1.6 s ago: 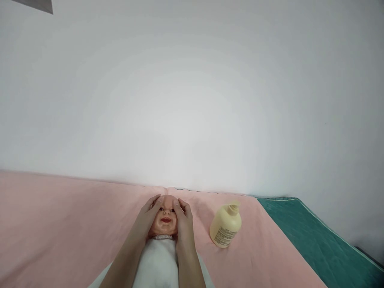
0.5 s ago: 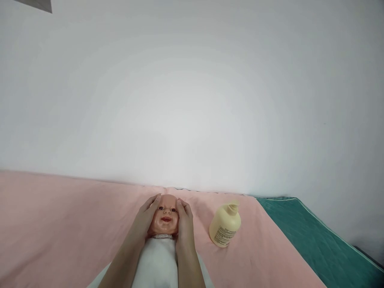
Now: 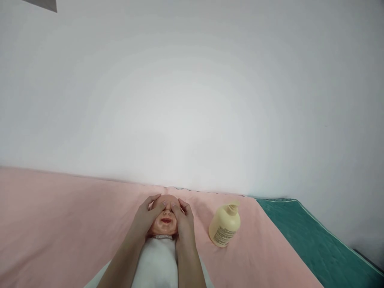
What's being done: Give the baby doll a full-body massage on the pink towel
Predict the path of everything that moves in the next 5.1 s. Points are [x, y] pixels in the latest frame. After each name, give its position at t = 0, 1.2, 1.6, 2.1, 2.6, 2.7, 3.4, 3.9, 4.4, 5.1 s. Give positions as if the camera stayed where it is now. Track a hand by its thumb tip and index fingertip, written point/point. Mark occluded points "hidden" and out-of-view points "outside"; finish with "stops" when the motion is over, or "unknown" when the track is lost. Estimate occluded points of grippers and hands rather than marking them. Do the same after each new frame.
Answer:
baby doll in white clothes: [160, 257] [160, 257] [160, 256] [160, 257] [159, 258] [159, 258] [159, 258] [159, 257] [159, 258] [161, 249]
left hand: [165, 200]/[161, 195] [166, 200]/[161, 195] [162, 196]/[161, 194] [164, 196]/[163, 195] [163, 199]/[161, 195] [162, 198]/[161, 194] [166, 201]/[161, 195] [160, 196]/[161, 194] [155, 201]/[155, 197] [157, 225]/[152, 206]
right hand: [174, 203]/[178, 200] [174, 203]/[178, 200] [178, 204]/[178, 199] [175, 200]/[177, 199] [175, 202]/[177, 199] [176, 203]/[177, 199] [173, 203]/[177, 199] [178, 204]/[178, 200] [184, 204]/[179, 198] [170, 227]/[180, 209]

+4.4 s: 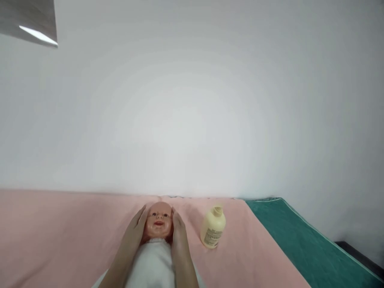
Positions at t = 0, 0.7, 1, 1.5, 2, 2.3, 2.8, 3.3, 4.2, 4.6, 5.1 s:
baby doll in white clothes: [154, 262] [156, 253] [155, 253] [154, 257] stops
left hand: [149, 209]/[149, 205] [151, 232]/[146, 215] [149, 228]/[146, 214] [148, 229]/[144, 214] [149, 229]/[144, 215] [145, 226]/[145, 216] [151, 229]/[143, 215] [148, 227]/[143, 214] [151, 230]/[144, 214] [148, 226]/[144, 213] [147, 223]/[143, 214]
right hand: [175, 209]/[171, 204] [164, 232]/[173, 215] [168, 227]/[174, 215] [163, 228]/[173, 213] [167, 227]/[173, 213] [170, 223]/[173, 214] [163, 228]/[172, 214] [167, 226]/[173, 214] [164, 228]/[173, 214] [168, 224]/[173, 213] [169, 221]/[172, 213]

